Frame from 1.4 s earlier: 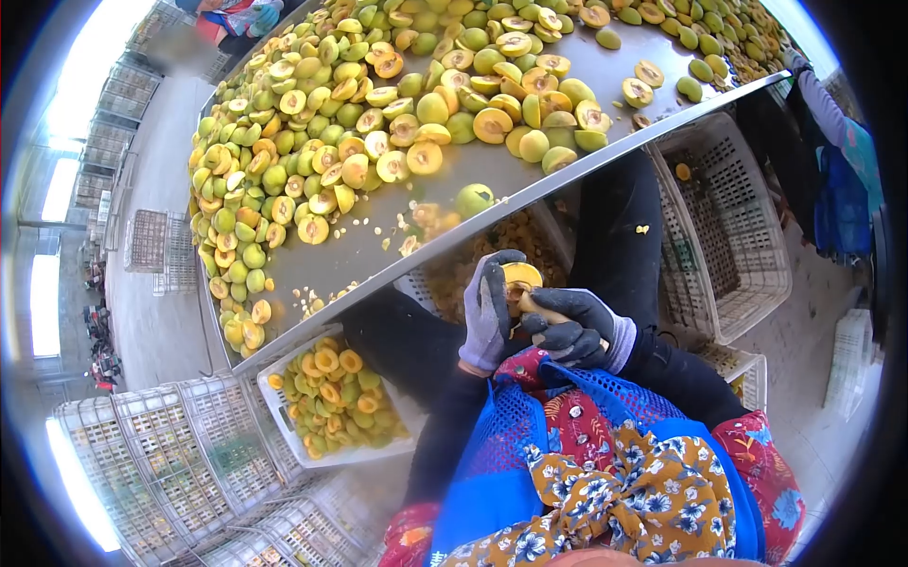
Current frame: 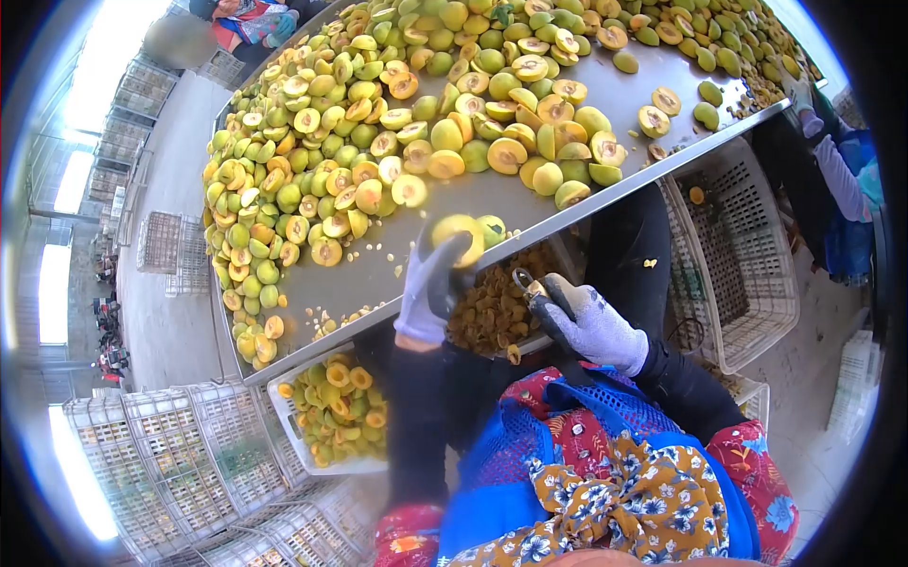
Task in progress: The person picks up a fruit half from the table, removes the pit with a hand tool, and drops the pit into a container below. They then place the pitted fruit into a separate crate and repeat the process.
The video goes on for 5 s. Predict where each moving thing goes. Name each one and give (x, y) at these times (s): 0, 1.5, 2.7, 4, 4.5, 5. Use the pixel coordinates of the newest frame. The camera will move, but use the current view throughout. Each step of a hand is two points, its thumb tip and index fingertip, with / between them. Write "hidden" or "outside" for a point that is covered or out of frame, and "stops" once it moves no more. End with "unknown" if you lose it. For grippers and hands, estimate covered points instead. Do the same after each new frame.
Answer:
wooden-handled pitting tool: (538, 295) (548, 331) (573, 341) (538, 344) (548, 326) (515, 292)
orange-fleshed fruit half: (457, 238) (526, 316) (552, 311) (390, 357) hidden hidden
green-skinned fruit half: (491, 230) (491, 230) (491, 230) (491, 230) (497, 223) (484, 286)
left hand: (459, 231)/(459, 218) (526, 300)/(527, 294) (541, 281)/(559, 296) (379, 348)/(361, 342) (496, 220)/(471, 207) (468, 270)/(484, 250)
right hand: (536, 310)/(545, 303) (540, 337)/(543, 353) (563, 315)/(564, 348) (532, 327)/(523, 352) (541, 307)/(533, 336) (516, 311)/(529, 296)

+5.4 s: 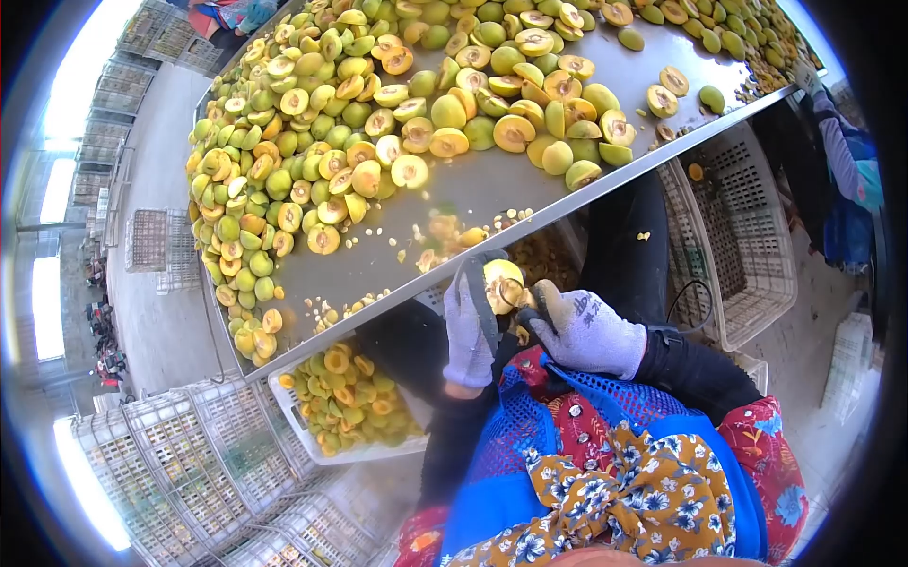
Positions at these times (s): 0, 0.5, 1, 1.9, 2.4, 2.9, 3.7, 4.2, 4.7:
wooden-handled pitting tool: (526, 299) (525, 301) (528, 303) (546, 319) (534, 313) (535, 302) (517, 294) (532, 293) (524, 303)
green-skinned fruit half: (501, 285) (501, 289) (511, 286) (519, 293) (511, 290) (506, 280) hidden hidden hidden
yellow fruit half: (324, 238) (324, 238) (324, 238) (324, 238) (324, 238) (324, 238) (324, 238) (345, 248) (369, 260)
left hand: (496, 281)/(485, 256) (501, 285)/(502, 262) (490, 281)/(509, 266) (491, 272)/(524, 272) (481, 272)/(514, 273) (481, 256)/(515, 264) (331, 354)/(309, 356) (351, 231)/(326, 205) (360, 253)/(354, 251)
right hand: (529, 322)/(542, 304) (523, 319)/(538, 304) (520, 313)/(523, 335) (540, 295)/(542, 326) (530, 294)/(530, 319) (525, 278)/(531, 307) (500, 293)/(504, 311) (522, 300)/(522, 282) (519, 308)/(533, 312)

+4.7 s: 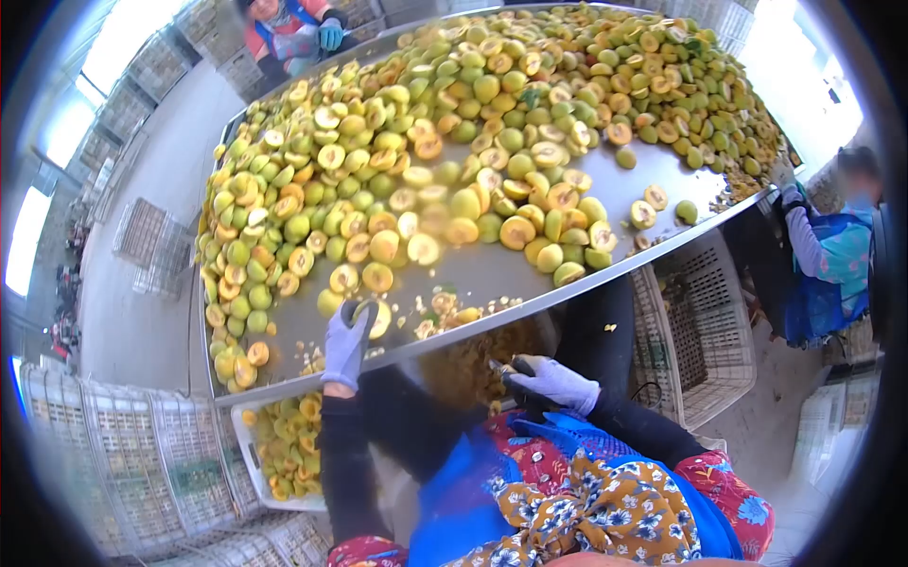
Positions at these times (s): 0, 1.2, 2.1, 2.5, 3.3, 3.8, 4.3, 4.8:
wooden-handled pitting tool: (509, 373) (486, 361) hidden hidden (493, 367) (480, 367) (486, 377) (502, 395)
yellow fruit half: (375, 318) (471, 340) (479, 342) (476, 344) (470, 348) (458, 361) (463, 364) (483, 368)
left hand: (371, 309)/(363, 306) (456, 339)/(458, 325) (485, 348)/(481, 333) (492, 348)/(486, 335) (467, 354)/(458, 332) (474, 365)/(448, 342) (444, 358)/(452, 347) (473, 359)/(470, 355)
right hand: (506, 376)/(515, 382) (486, 381)/(492, 369) (508, 376)/(507, 396) (510, 376)/(500, 395) (488, 374)/(493, 380) (481, 387)/(491, 368) (477, 394)/(481, 387) (489, 386)/(500, 406)

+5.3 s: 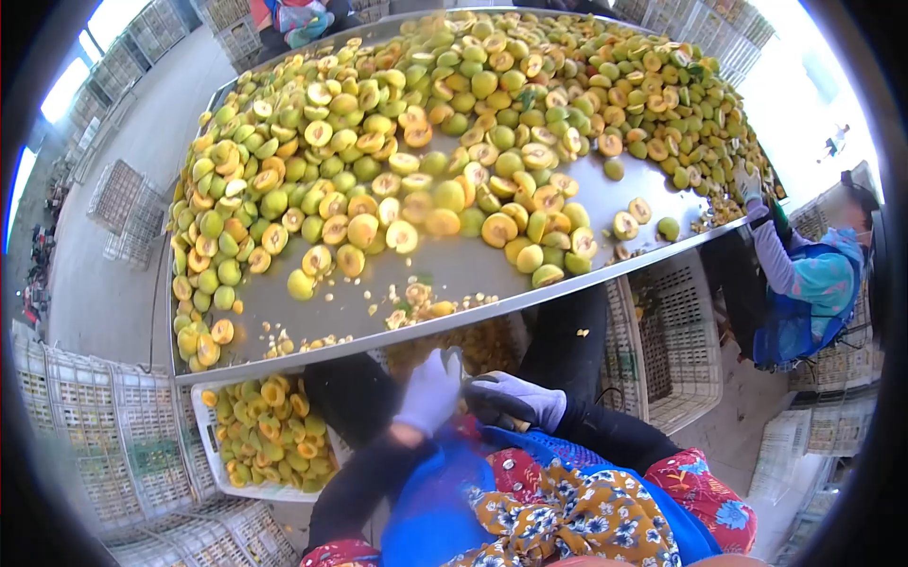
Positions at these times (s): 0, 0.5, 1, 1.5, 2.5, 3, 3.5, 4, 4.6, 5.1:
wooden-handled pitting tool: (490, 407) (505, 420) hidden hidden (447, 372) (441, 373) hidden hidden hidden hidden
yellow fruit half: (461, 368) (469, 372) (477, 377) (476, 378) (431, 349) (327, 395) hidden hidden hidden hidden
left hand: (454, 365)/(448, 353) (460, 373)/(460, 358) (467, 370)/(469, 368) (482, 378)/(473, 366) (408, 339)/(424, 332) (310, 396)/(316, 381) (290, 404)/(274, 385) (234, 421)/(212, 417) (267, 439)/(251, 431) (303, 477)/(291, 474)
right hand: (473, 404)/(470, 412) (484, 413)/(484, 418) (483, 410)/(473, 413) (483, 406)/(469, 410) (443, 385)/(441, 399) (445, 370)/(430, 372) (429, 380)/(432, 388) (440, 394)/(439, 391) (361, 385)/(362, 384) (345, 422)/(346, 420)

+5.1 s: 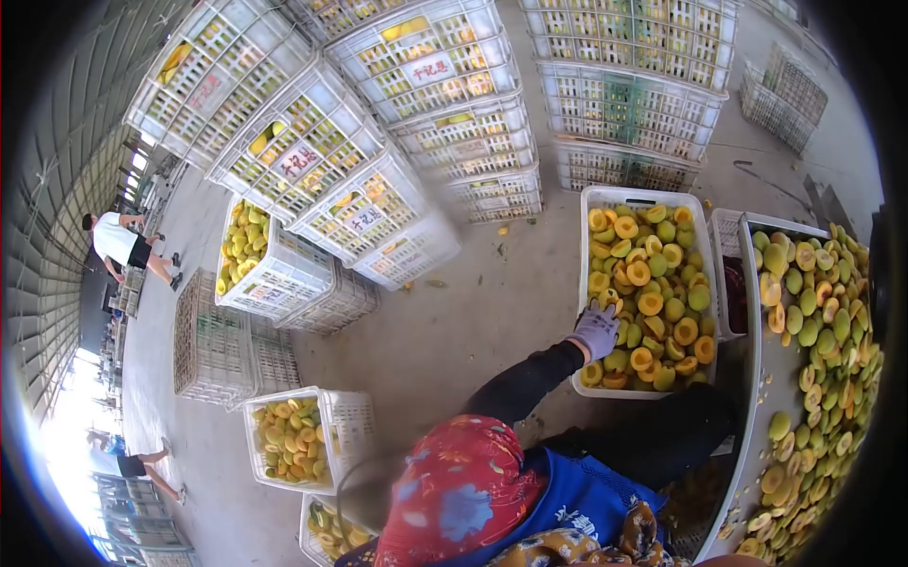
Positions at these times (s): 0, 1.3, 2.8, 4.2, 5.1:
pale yellow fruit half: (759, 521) (759, 521) outside hidden hidden
yellow-green fruit half: (779, 427) (779, 427) (779, 427) (777, 434) outside
left hand: (614, 342)/(615, 321) (677, 563)/(695, 549) outside/(711, 566) (772, 451)/(788, 426) outside
right hand: (687, 468)/(683, 461) outside outside outside outside

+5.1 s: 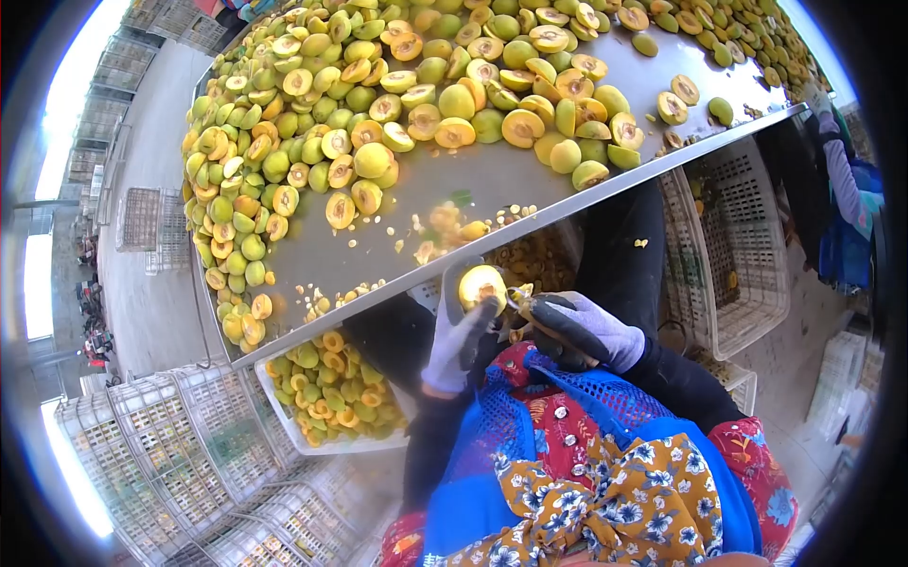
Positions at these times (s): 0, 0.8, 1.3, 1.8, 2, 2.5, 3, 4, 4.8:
wooden-handled pitting tool: (529, 310) (534, 329) (541, 336) (531, 314) (526, 318) (512, 288) (497, 301) (526, 304) (517, 295)
yellow-green fruit half: (481, 288) (500, 296) (523, 306) (386, 347) hidden hidden hidden hidden hidden
yellow-orange fruit half: (340, 210) (340, 210) (340, 210) (340, 210) (340, 210) (385, 248) (477, 292) (337, 349) hidden
orange-fleshed fruit half: (366, 197) (366, 197) (366, 197) (366, 197) (366, 197) (366, 197) (366, 197) (366, 197) (467, 267)
left hand: (502, 300)/(481, 266) (477, 292)/(497, 274) (508, 294)/(528, 288) (373, 340)/(369, 330) (323, 321)/(302, 315) (376, 238)/(373, 222) (495, 291)/(478, 271) (342, 335)/(326, 331) (445, 246)/(472, 253)
right hand: (538, 310)/(531, 330) (530, 309)/(535, 347) (535, 313)/(533, 349) (531, 294)/(512, 314) (516, 300)/(504, 316) (518, 304)/(516, 303) (498, 322)/(513, 301) (524, 279)/(509, 308) (518, 309)/(528, 294)

